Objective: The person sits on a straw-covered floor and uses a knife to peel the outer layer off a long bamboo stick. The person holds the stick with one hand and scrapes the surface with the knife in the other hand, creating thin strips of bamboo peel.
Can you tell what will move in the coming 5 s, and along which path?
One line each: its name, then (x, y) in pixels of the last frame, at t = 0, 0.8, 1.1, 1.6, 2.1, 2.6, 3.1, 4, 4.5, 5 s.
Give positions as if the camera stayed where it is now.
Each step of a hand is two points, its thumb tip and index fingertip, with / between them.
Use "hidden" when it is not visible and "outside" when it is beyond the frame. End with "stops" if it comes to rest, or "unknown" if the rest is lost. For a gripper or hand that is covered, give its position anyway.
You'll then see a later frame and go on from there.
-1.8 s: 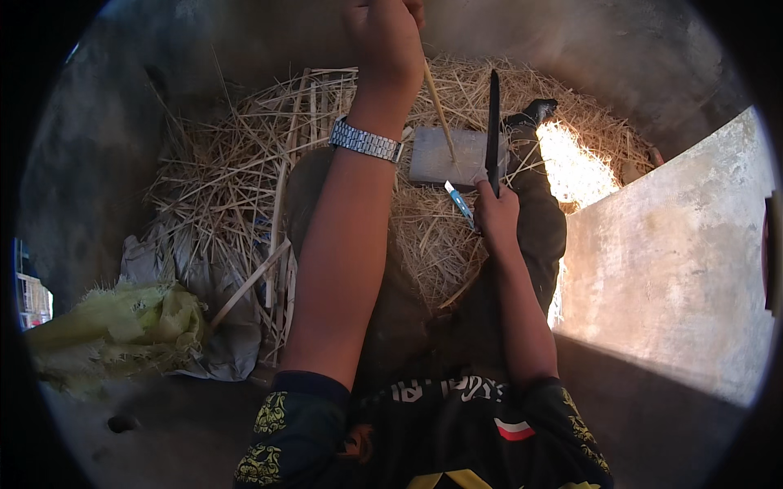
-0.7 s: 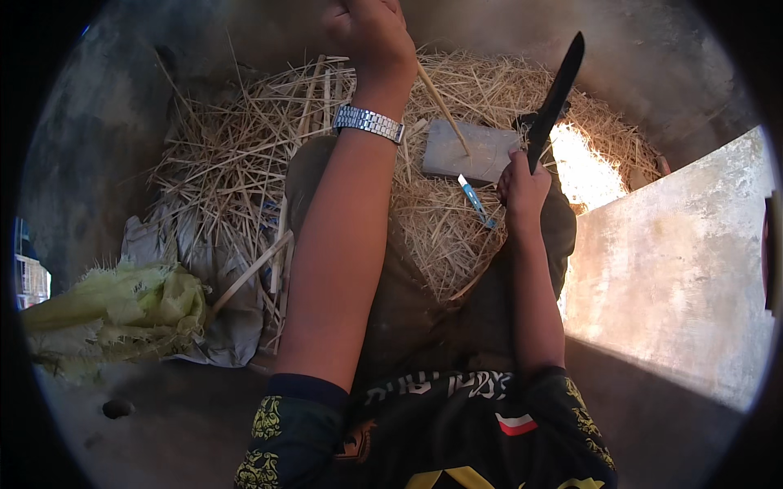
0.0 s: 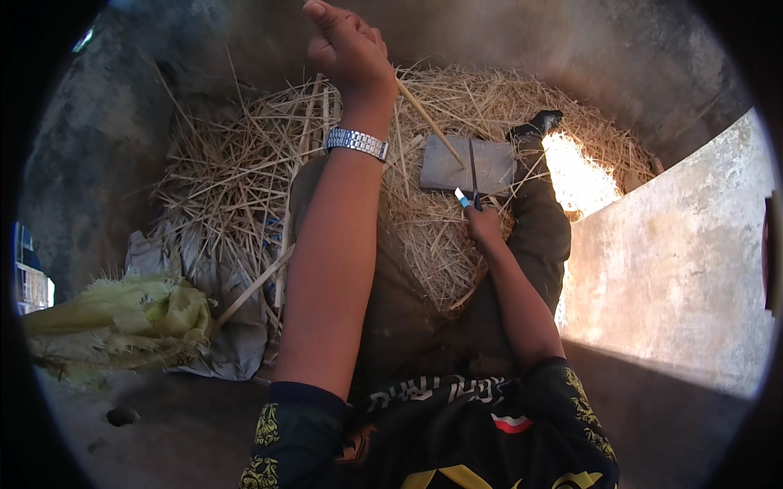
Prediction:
long bamboo stick: (410, 98) (396, 84) (409, 97) (413, 105) (420, 102) (429, 101) (425, 89) (458, 108) stops
large black knife: (473, 178) (468, 177) (518, 134) (462, 172) (472, 202) (483, 179) (488, 160) (534, 147) stops
left hand: (304, 7)/(350, 29) (295, 8)/(340, 39) (295, 7)/(341, 39) (301, 9)/(343, 42) outside/(356, 37) (322, 5)/(361, 42) (320, 3)/(355, 49) outside/(388, 45) outside/(388, 48) outside/(393, 49)
right hand: (468, 207)/(473, 219) (458, 209)/(463, 220) (470, 174)/(472, 189) (464, 201)/(468, 215) (460, 221)/(465, 235) (472, 205)/(474, 216) (476, 195)/(476, 211) (503, 185)/(500, 200) stops

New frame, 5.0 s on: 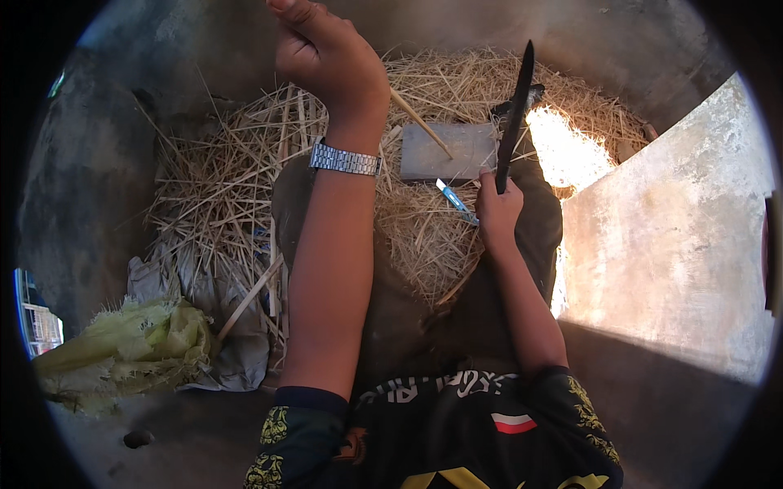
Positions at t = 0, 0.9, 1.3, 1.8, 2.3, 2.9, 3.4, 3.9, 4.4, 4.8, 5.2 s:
long bamboo stick: (400, 103) (407, 101) (429, 101) (439, 105) (437, 111) (411, 113) (374, 88) (363, 95) (355, 89) stops
large black knife: (514, 122) (497, 134) (483, 132) (487, 148) (478, 165) (457, 167) (456, 159) (456, 173) (449, 163) (448, 164) (459, 143)
left hand: outside/(322, 47) outside/(344, 29) outside/(357, 28) outside/(381, 23) outside/(389, 17) outside/(360, 17) outside/(306, 34) (231, 10)/(285, 45) (223, 16)/(279, 48) (223, 10)/(284, 39) (218, 23)/(278, 47)
right hand: (482, 174)/(482, 192) (484, 173)/(482, 185) (471, 170)/(474, 183) (474, 181)/(476, 198) (473, 190)/(476, 204) (450, 194)/(454, 211) (448, 190)/(451, 206) (447, 193)/(451, 208) (446, 190)/(450, 205) (439, 193)/(445, 205) (448, 181)/(453, 197)

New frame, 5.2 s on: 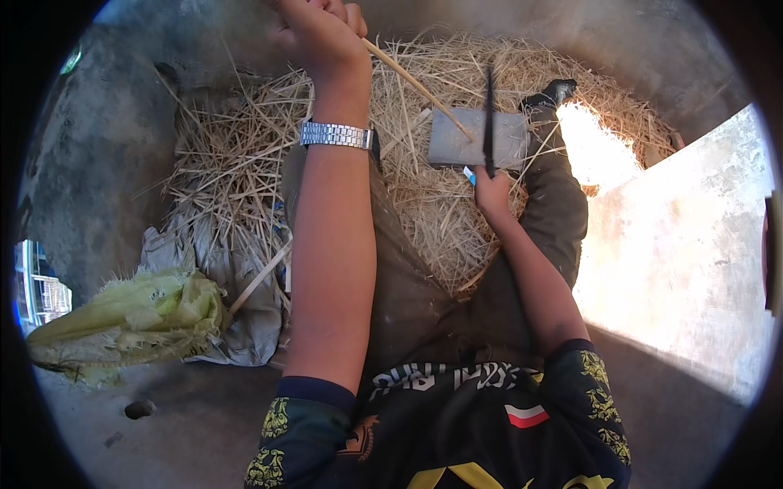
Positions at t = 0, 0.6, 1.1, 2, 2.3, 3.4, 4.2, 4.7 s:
long bamboo stick: (387, 60) (378, 53) (385, 66) (358, 70) (371, 68) (341, 36) (379, 43) (385, 33)
large black knife: (488, 131) (493, 160) (473, 165) (481, 160) (478, 149) (497, 148) (489, 150) (494, 171)
left hand: outside/(311, 19) outside/(309, 19) (243, 20)/(309, 44) (233, 26)/(290, 55) (233, 26)/(293, 53) outside/(310, 5) (284, 72)/(300, 64) (323, 25)/(344, 18)
right hand: (475, 168)/(478, 185) (480, 185)/(485, 196) (473, 198)/(479, 211) (474, 187)/(478, 200) (471, 185)/(477, 198) (478, 188)/(483, 184) (475, 189)/(489, 180) (458, 207)/(467, 195)

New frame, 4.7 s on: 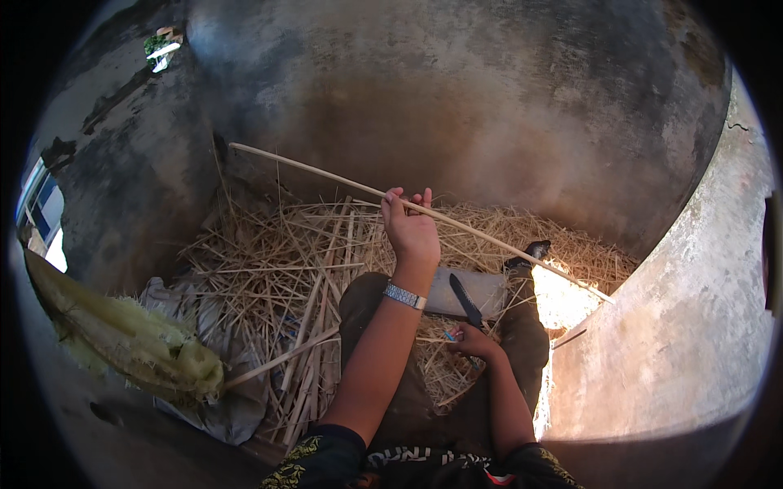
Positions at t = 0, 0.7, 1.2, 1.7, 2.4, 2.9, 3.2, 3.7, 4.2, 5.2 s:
long bamboo stick: (422, 210) (440, 217) (422, 218) (423, 207) (504, 246) (535, 218) (516, 211) (519, 219) (528, 203) (542, 233)
blue utility knife: (454, 335) (469, 343) (475, 348) (515, 301) (539, 273) (547, 264) (533, 269) (493, 282) (511, 253) (507, 286)
left hand: (385, 193)/(399, 191) (405, 198)/(406, 196) (394, 197)/(390, 199) (372, 215)/(379, 213) (431, 268)/(443, 264) (452, 311)/(447, 328) (444, 303)/(442, 326) (450, 303)/(448, 323) (455, 305)/(451, 327) (461, 314)/(474, 317)
right hand: (444, 346)/(452, 338) (462, 336)/(463, 337) (465, 336)/(473, 341) (521, 292)/(520, 289) (554, 237)/(532, 229) (543, 228)/(522, 232) (512, 253)/(515, 265) (484, 266)/(494, 275) (511, 235)/(516, 241) (524, 272)/(526, 275)

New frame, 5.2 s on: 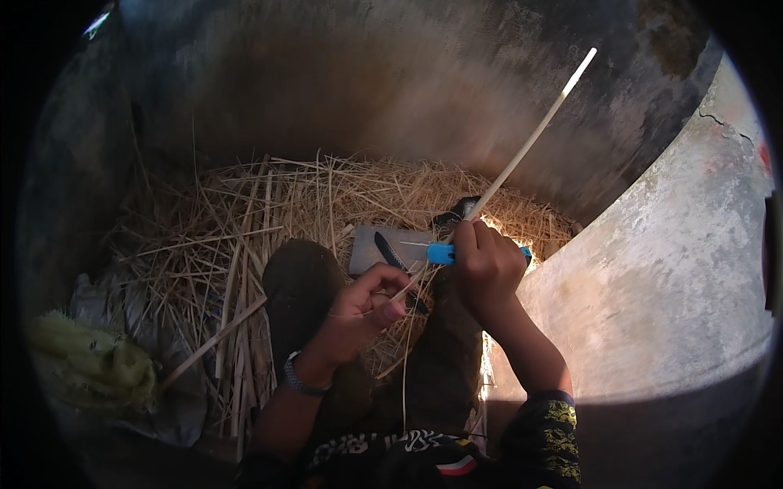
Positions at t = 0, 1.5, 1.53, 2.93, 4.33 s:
long bamboo stick: (489, 193) (463, 199) (462, 193) (468, 211) (449, 207)
blue utility knife: (448, 254) (429, 268) (427, 265) (462, 239) (457, 218)
left hand: (394, 290)/(410, 290) (395, 289)/(386, 315) (393, 289)/(385, 314) (401, 298)/(391, 310) (379, 308)/(384, 320)
right hand: (465, 236)/(468, 240) (443, 240)/(441, 255) (446, 234)/(444, 247) (476, 233)/(476, 241) (470, 221)/(471, 223)

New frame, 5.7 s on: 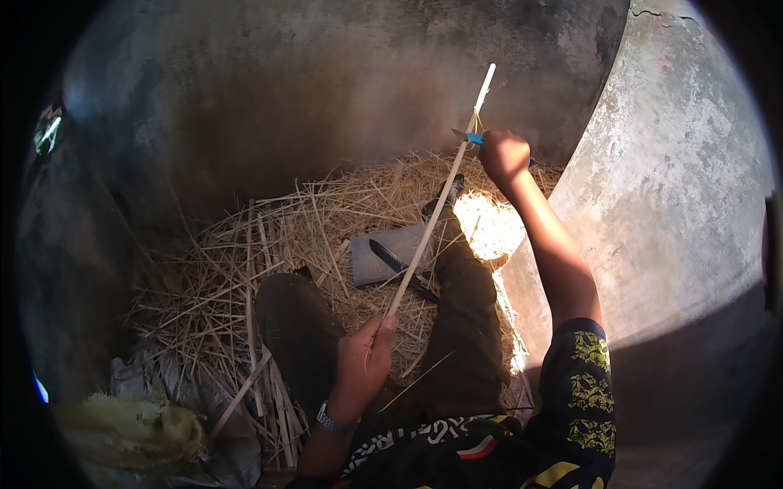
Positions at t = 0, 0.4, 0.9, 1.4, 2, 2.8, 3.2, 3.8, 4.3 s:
long bamboo stick: (440, 202) (426, 193) (454, 178) (418, 172) (398, 179) (385, 176) (395, 174) (392, 171) (420, 176)
blue utility knife: (478, 139) (463, 124) (496, 121) (429, 237) (387, 285) (409, 154) (423, 135) (398, 238) (468, 66)
left hand: (393, 320)/(387, 338) (385, 306)/(384, 328) (388, 303)/(390, 330) (367, 299)/(369, 329) (356, 302)/(364, 328) (347, 310)/(349, 339) (351, 314)/(349, 345) (351, 309)/(351, 341) (364, 317)/(364, 347)
right hand: (491, 145)/(490, 150) (477, 126)/(478, 131) (490, 133)/(493, 134) (427, 236)/(430, 233) (391, 258)/(397, 267) (427, 151)/(429, 154) (433, 144)/(435, 147) (408, 216)/(412, 215) (476, 85)/(477, 89)

